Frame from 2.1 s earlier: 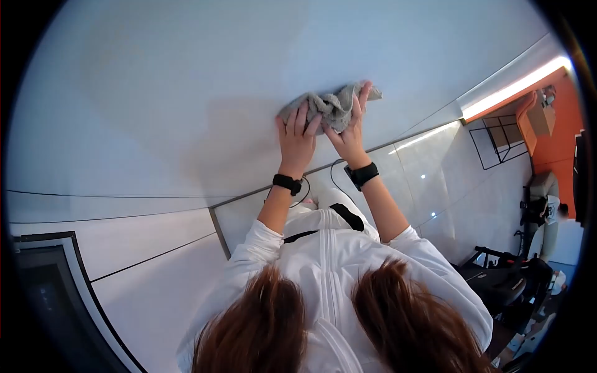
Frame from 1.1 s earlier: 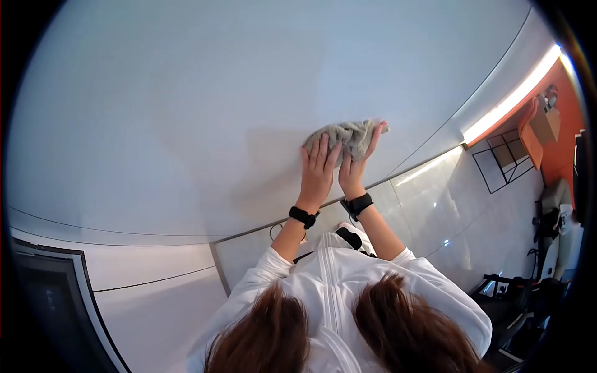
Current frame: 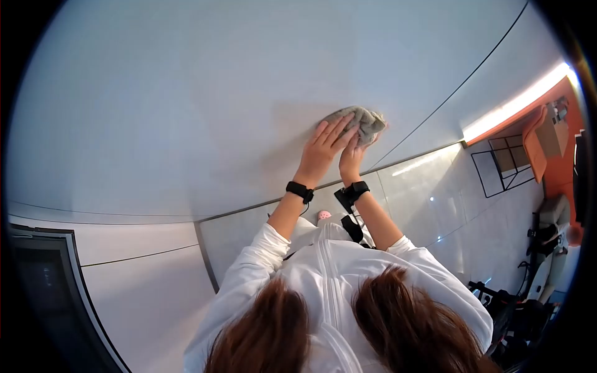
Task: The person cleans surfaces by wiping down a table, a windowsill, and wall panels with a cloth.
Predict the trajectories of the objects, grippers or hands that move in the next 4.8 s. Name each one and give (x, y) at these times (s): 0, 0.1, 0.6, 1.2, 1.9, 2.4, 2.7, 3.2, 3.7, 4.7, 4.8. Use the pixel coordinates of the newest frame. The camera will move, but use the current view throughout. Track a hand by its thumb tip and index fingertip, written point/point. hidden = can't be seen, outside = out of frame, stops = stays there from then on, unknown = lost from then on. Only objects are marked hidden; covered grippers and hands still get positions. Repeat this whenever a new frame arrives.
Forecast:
gray cleaning cloth: (357, 126) (358, 127) (329, 96) (315, 135) (290, 131) (303, 78) (318, 64) (388, 129) (390, 96) (387, 115) (409, 91)
left hand: (338, 139)/(355, 125) (342, 141)/(359, 127) (299, 125)/(302, 98) (296, 154)/(302, 140) (276, 153)/(273, 142) (272, 115)/(282, 85) (291, 104)/(296, 76) (370, 147)/(381, 133) (368, 125)/(372, 106) (365, 135)/(371, 118) (383, 115)/(391, 97)
right hand: (353, 133)/(371, 121) (353, 135)/(366, 126) (315, 118)/(370, 70) (311, 143)/(341, 117) (281, 147)/(309, 107) (300, 92)/(346, 43) (310, 86)/(351, 27) (385, 137)/(406, 115) (388, 117)/(405, 78) (387, 127)/(400, 94) (406, 107)/(431, 68)

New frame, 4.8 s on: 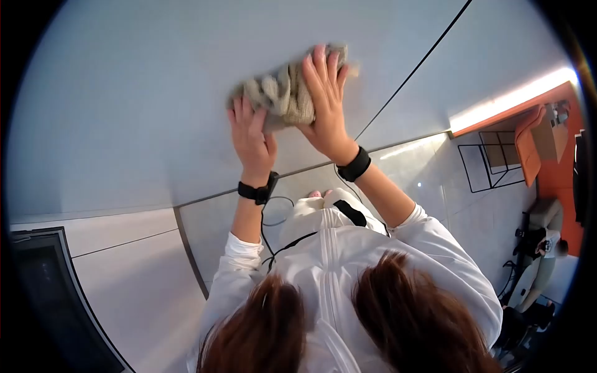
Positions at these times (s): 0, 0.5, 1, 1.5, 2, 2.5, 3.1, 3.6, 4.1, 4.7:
gray cleaning cloth: (285, 91) (295, 108) (380, 108) (454, 63) (428, 82) (436, 72) (458, 48) (405, 90) (425, 54) (369, 86)
left hand: (264, 123)/(262, 104) (276, 132)/(276, 116) (356, 122)/(369, 110) (423, 80)/(443, 67) (407, 101)/(420, 84) (413, 86)/(425, 77) (427, 66)/(450, 49) (384, 103)/(398, 91) (388, 70)/(405, 59) (346, 111)/(351, 94)
right hand: (280, 114)/(302, 59) (290, 123)/(303, 84) (371, 114)/(395, 91) (444, 65)/(474, 47) (423, 90)/(445, 66) (430, 81)/(451, 56) (444, 62)/(482, 35) (400, 106)/(416, 73) (424, 65)/(453, 31) (373, 97)/(378, 65)

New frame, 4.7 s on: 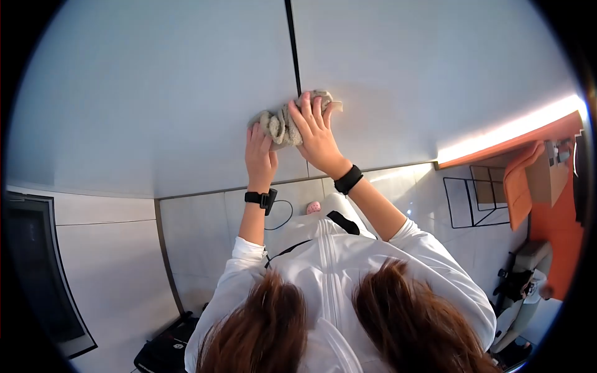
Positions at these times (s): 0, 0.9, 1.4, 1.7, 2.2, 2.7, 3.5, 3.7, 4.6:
gray cleaning cloth: (289, 122) (376, 118) (467, 108) (468, 115) (495, 79) (478, 106) (529, 63) (521, 53) (228, 63)
left hand: (271, 144)/(270, 129) (367, 138)/(361, 118) (443, 121)/(460, 109) (456, 125)/(471, 117) (468, 87)/(487, 78) (456, 118)/(473, 107) (526, 79)/(542, 70) (513, 68)/(532, 57) (265, 81)/(226, 89)
right hand: (292, 133)/(288, 103) (397, 123)/(390, 101) (467, 116)/(483, 96) (462, 121)/(481, 108) (489, 89)/(518, 68) (477, 112)/(497, 99) (529, 83)/(530, 75) (515, 71)/(527, 63) (237, 87)/(206, 48)

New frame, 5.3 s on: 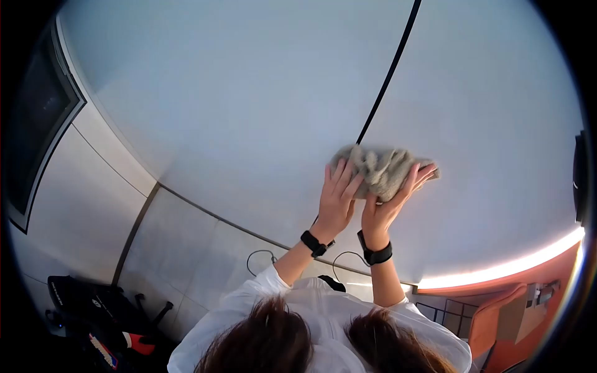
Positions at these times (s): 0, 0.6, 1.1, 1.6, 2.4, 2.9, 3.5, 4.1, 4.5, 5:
gray cleaning cloth: (382, 172) (345, 166) (318, 168) (382, 180) (364, 155) (207, 74) (174, 97) (241, 79) (257, 91) (180, 62)
left hand: (353, 191)/(361, 171) (336, 191)/(320, 169) (323, 187)/(308, 170) (360, 197)/(364, 174) (333, 176)/(342, 157) (211, 114)/(190, 91) (193, 129)/(173, 113) (228, 116)/(228, 88) (240, 119)/(244, 94) (189, 101)/(170, 78)
right hand: (373, 181)/(418, 164) (330, 188)/(353, 153) (319, 187)/(324, 158) (371, 190)/(402, 166) (348, 161)/(396, 139) (198, 96)/(196, 50) (172, 114)/(162, 85) (239, 98)/(246, 56) (254, 106)/(280, 74) (175, 81)/(167, 43)

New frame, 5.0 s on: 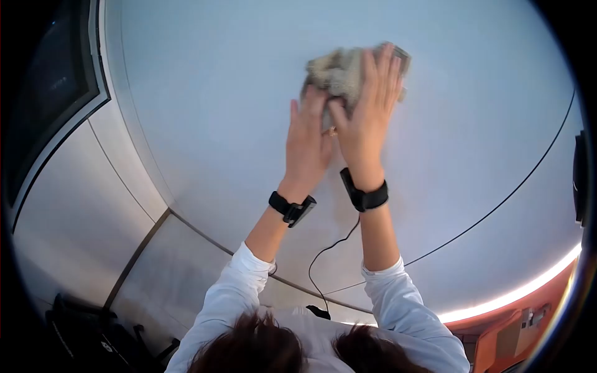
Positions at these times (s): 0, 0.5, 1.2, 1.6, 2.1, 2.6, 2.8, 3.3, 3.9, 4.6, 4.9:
gray cleaning cloth: (352, 78) (286, 117) (332, 105) (384, 173) (389, 198) (388, 185) (382, 177) (369, 155) (353, 142) (427, 189) (395, 119)
left hand: (326, 127)/(323, 91) (285, 160)/(273, 134) (301, 141)/(313, 110) (349, 197)/(365, 179) (356, 214)/(372, 200) (354, 206)/(369, 185) (351, 201)/(361, 178) (351, 182)/(343, 155) (329, 179)/(328, 155) (404, 205)/(415, 188) (352, 160)/(365, 125)
right hand: (340, 98)/(369, 51) (285, 138)/(287, 94) (327, 114)/(355, 76) (374, 174)/(412, 159) (385, 199)/(415, 188) (380, 191)/(416, 176) (369, 184)/(403, 163) (357, 172)/(393, 141) (349, 163)/(373, 128) (419, 198)/(444, 179) (378, 116)/(426, 87)

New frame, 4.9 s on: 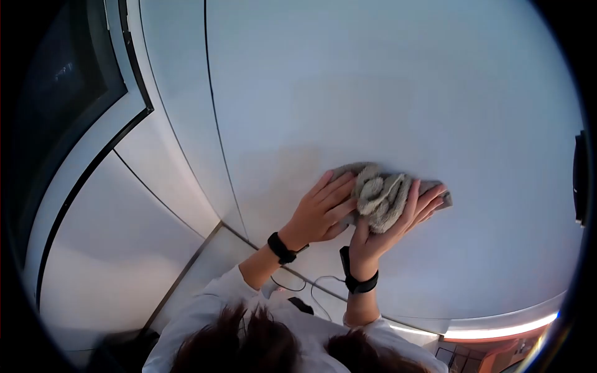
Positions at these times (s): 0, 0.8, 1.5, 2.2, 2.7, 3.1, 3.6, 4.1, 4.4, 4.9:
gray cleaning cloth: (384, 197) (233, 127) (117, 122) (131, 125) (99, 158) (62, 214) (41, 270) (40, 273) (41, 268) (41, 274)
left hand: (344, 218)/(358, 194) (234, 159)/(224, 131) (119, 146)/(112, 128) (130, 145)/(125, 127) (99, 180)/(93, 161) (68, 234)/(60, 218) (49, 284)/(40, 273) (43, 280)/(38, 275) (44, 274)/(39, 270) (48, 285)/(45, 278)
right hand: (365, 201)/(418, 180) (227, 141)/(225, 104) (126, 125)/(116, 99) (139, 132)/(138, 113) (107, 163)/(102, 143) (66, 221)/(61, 202) (48, 280)/(36, 261) (47, 283)/(34, 262) (49, 278)/(37, 257) (44, 285)/(35, 266)

